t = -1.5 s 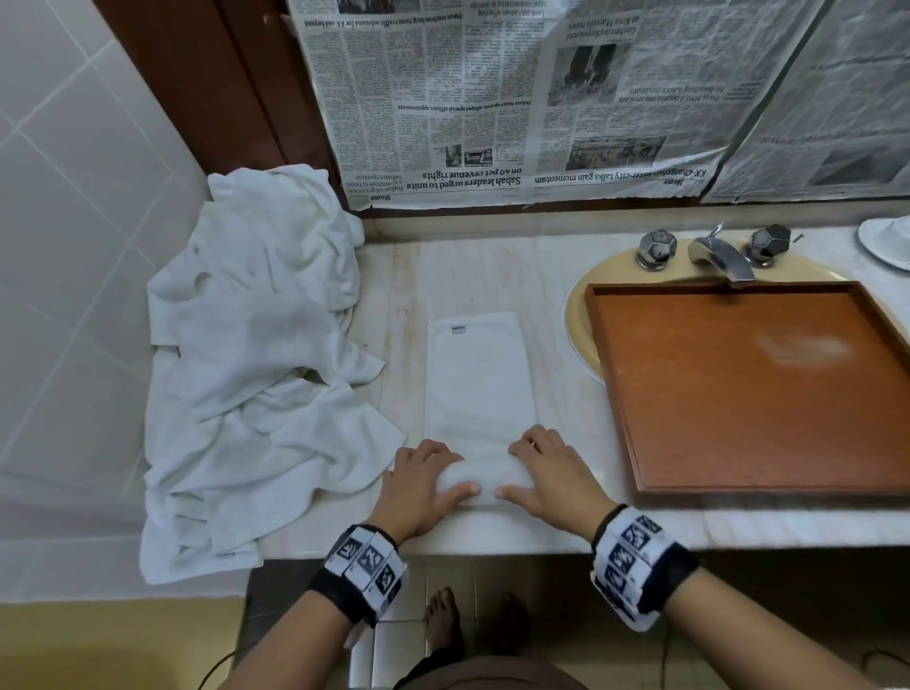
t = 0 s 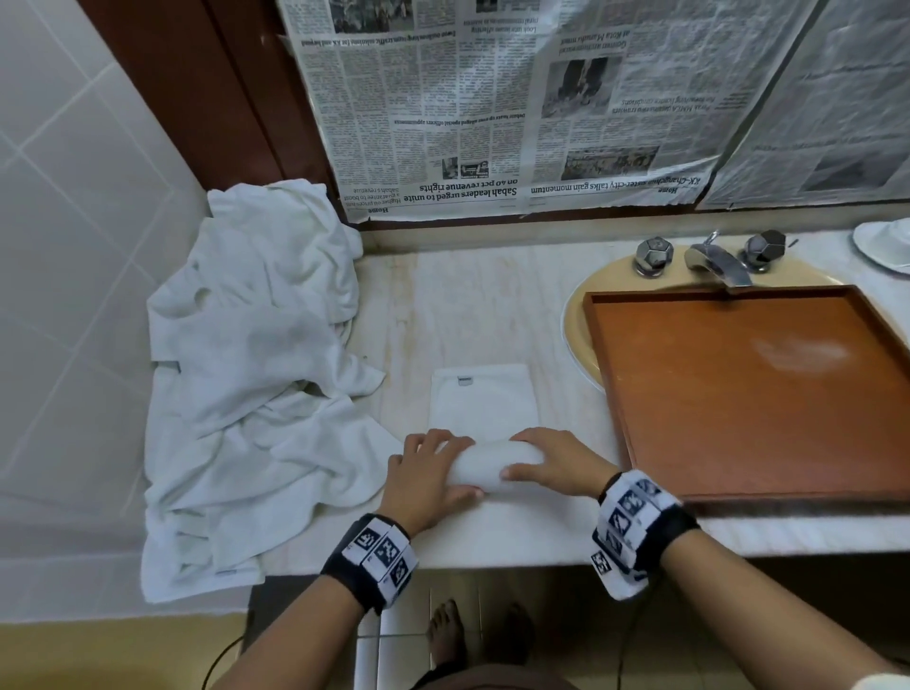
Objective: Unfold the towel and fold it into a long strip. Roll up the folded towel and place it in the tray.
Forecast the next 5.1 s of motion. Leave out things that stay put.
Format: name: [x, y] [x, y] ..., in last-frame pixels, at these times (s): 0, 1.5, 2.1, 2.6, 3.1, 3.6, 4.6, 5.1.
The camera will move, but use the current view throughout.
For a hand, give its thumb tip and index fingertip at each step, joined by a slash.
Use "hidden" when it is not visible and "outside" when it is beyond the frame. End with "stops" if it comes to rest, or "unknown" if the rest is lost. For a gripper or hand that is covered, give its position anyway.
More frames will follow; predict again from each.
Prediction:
white hand towel: [488, 438] [486, 476] [504, 508] [648, 441] [657, 423] [651, 429] [655, 416] [655, 416]
left hand: [482, 487]/[469, 441] [496, 509]/[464, 452] [492, 546]/[482, 485] [637, 434]/[643, 399] [659, 402]/[676, 381] [658, 392]/[676, 367] [534, 407]/[521, 364] [321, 438]/[308, 394]
right hand: [502, 471]/[511, 441] [505, 495]/[503, 453] [516, 543]/[533, 511] [678, 467]/[680, 444] [673, 435]/[690, 439] [666, 440]/[682, 452] [596, 423]/[627, 374] [379, 434]/[406, 370]

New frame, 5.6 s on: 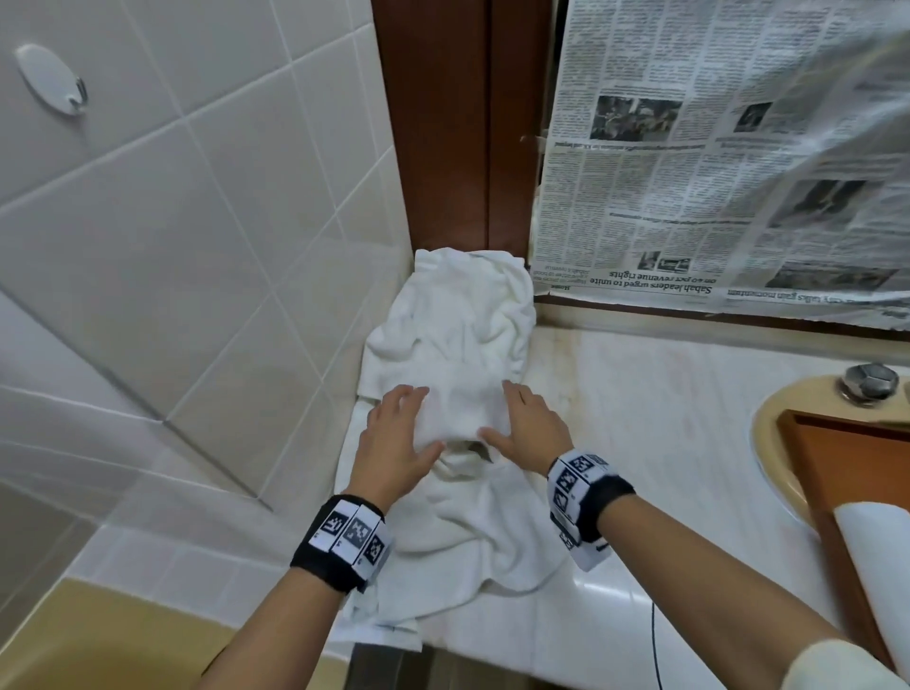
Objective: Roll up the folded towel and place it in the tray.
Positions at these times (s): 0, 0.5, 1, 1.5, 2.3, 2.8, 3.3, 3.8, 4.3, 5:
white hand towel: [458, 420] [462, 418] [671, 429] [636, 551] [588, 562] [573, 605] outside outside outside outside
left hand: [441, 446]/[424, 394] [430, 444]/[413, 432] [612, 431]/[585, 423] [601, 548]/[608, 528] [539, 560]/[554, 564] [535, 592]/[536, 586] [581, 670]/[583, 677] [659, 662]/[666, 674] [762, 598]/[722, 611] [786, 565]/[734, 570]
right hand: [481, 429]/[506, 385] [503, 393]/[518, 395] [792, 346]/[801, 354] [741, 598]/[734, 561] [714, 548]/[701, 535] [674, 605]/[659, 563] outside outside outside outside/[720, 683]

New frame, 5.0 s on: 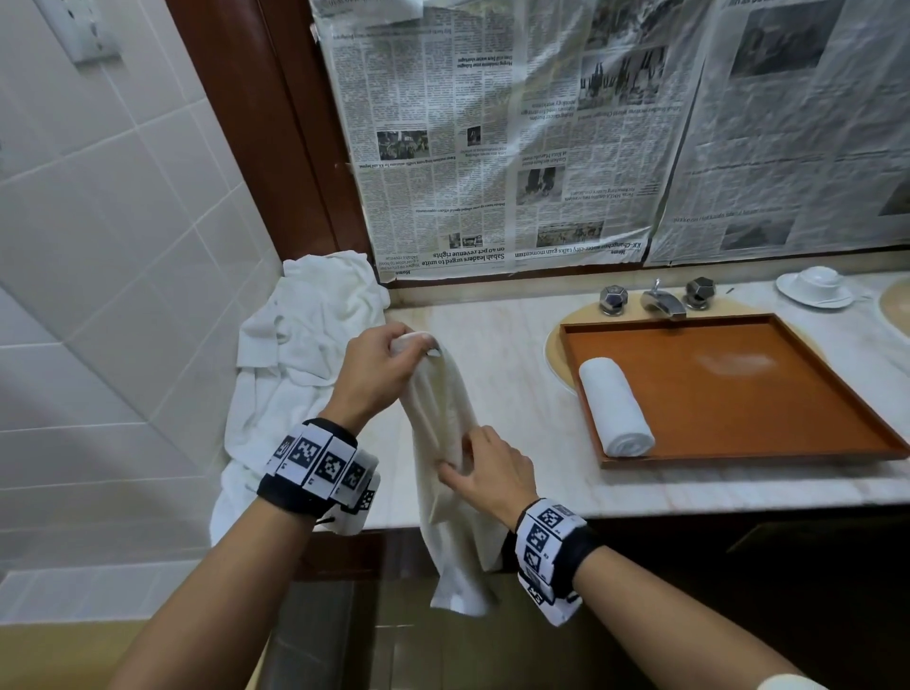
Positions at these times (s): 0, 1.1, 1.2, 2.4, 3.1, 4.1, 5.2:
white hand towel: [448, 477] [450, 423] [450, 422] [467, 408] [475, 407] [466, 403] [480, 399]
left hand: [428, 336]/[421, 356] [326, 293]/[327, 300] [327, 288]/[320, 299] [392, 313]/[395, 317] [414, 330]/[403, 324] [441, 358]/[431, 349] [527, 346]/[533, 349]
right hand: [438, 464]/[467, 454] [532, 272]/[546, 282] [532, 268]/[543, 277] [522, 307]/[529, 310] [526, 320]/[530, 313] [487, 359]/[491, 349] [539, 380]/[546, 376]

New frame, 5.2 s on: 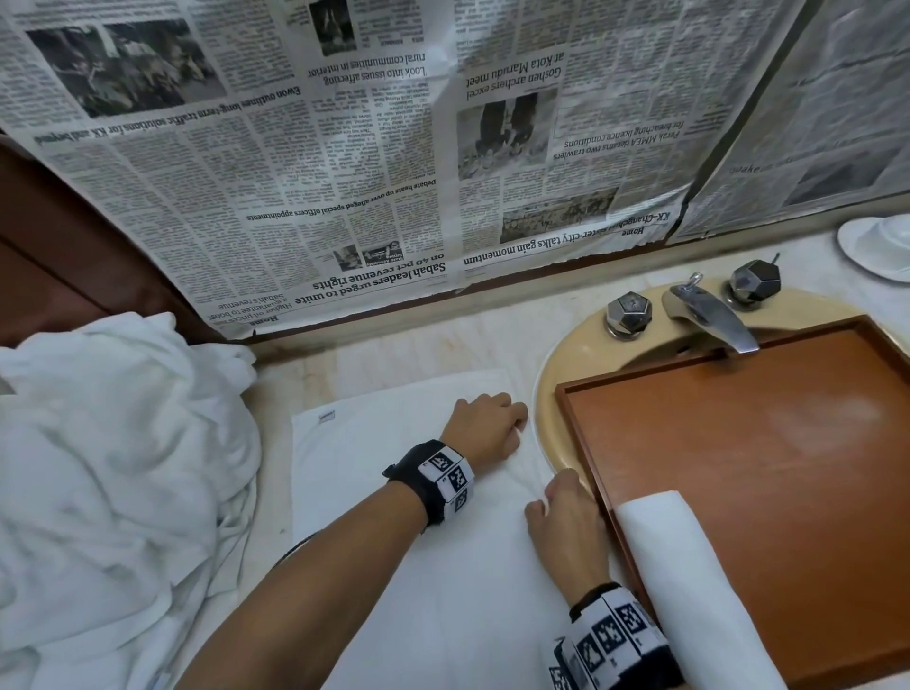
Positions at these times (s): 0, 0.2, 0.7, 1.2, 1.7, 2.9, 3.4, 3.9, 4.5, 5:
white hand towel: [448, 555] [450, 554] [443, 573] [367, 622] [376, 657] [394, 636] [403, 671] [406, 678] [420, 552] [419, 562]
left hand: [506, 425]/[516, 423] [505, 420]/[512, 416] [484, 407]/[497, 401] [308, 472]/[315, 467] [308, 483]/[301, 459] [341, 523]/[338, 479] [358, 596]/[349, 536] [359, 628]/[346, 559] [374, 466]/[356, 426] [364, 466]/[366, 436]
right hand: [540, 504]/[551, 497] [536, 513]/[550, 520] [533, 490]/[540, 500] [332, 546]/[335, 547] [314, 589]/[335, 594] [396, 516]/[398, 468] [409, 580]/[412, 523] [438, 617]/[446, 559] [427, 466]/[430, 416] [430, 454]/[439, 427]

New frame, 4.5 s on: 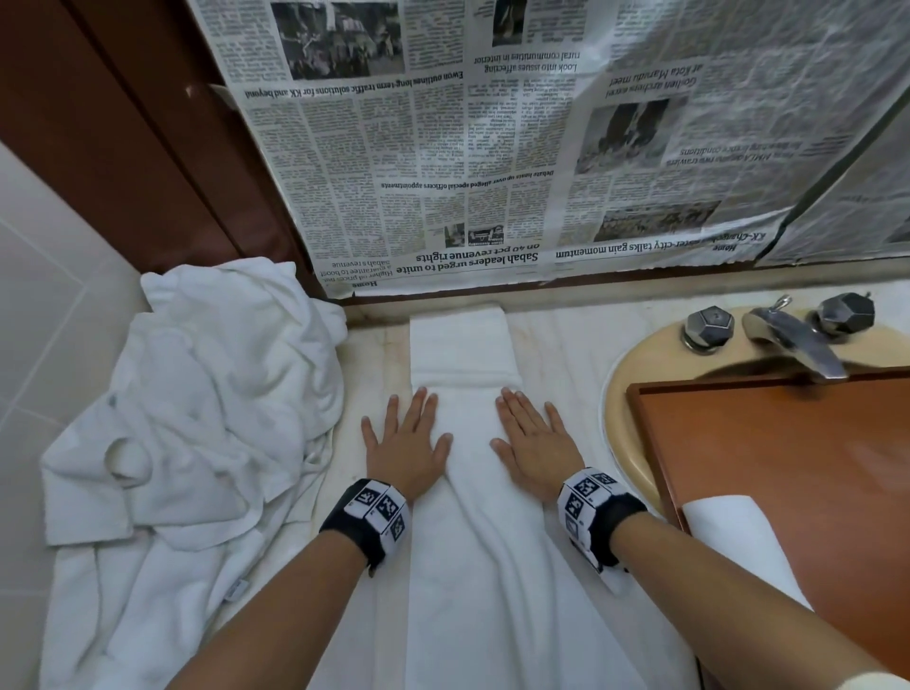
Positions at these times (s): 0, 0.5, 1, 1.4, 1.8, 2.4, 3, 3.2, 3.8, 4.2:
white hand towel: [481, 519] [480, 527] [485, 558] [471, 564] [470, 558] [472, 552] [481, 556] [479, 543] [494, 556] [487, 559]
left hand: [446, 432]/[432, 394] [440, 429]/[441, 404] [457, 442]/[463, 440] [412, 466]/[426, 462] [400, 476]/[416, 464] [431, 472]/[425, 433] [453, 508]/[438, 461] [453, 462]/[439, 422] [449, 483]/[443, 443] [473, 522]/[481, 504]
right hand: [500, 438]/[502, 395] [504, 428]/[510, 407] [524, 493]/[529, 496] [434, 544]/[444, 544] [421, 569]/[436, 586] [509, 474]/[512, 434] [521, 521]/[523, 478] [518, 471]/[518, 429] [527, 476]/[519, 439] [556, 560]/[550, 566]

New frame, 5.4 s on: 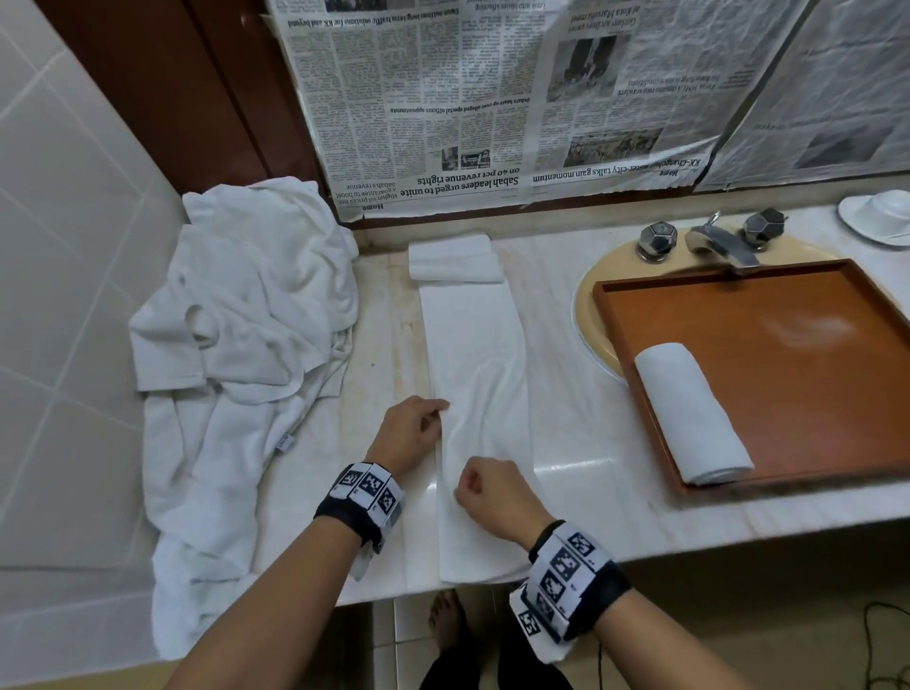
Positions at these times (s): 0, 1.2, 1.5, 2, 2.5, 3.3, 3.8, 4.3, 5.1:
white hand towel: [478, 413] [491, 412] [495, 412] [492, 411] [490, 408] [490, 368] [486, 376] stops
left hand: [436, 418]/[446, 404] [446, 434]/[448, 415] [448, 440]/[447, 417] [467, 387]/[458, 357] [468, 397]/[461, 366] [479, 397]/[469, 368] [479, 446]/[460, 409] [479, 456]/[459, 417] [484, 456]/[462, 418]
right hand: [458, 486]/[462, 491] [547, 410]/[559, 417] [554, 412]/[561, 411] [507, 393]/[508, 359] [505, 395]/[500, 369] [525, 381]/[519, 360] [539, 436]/[543, 426] [534, 438]/[530, 452] [543, 447]/[553, 449]

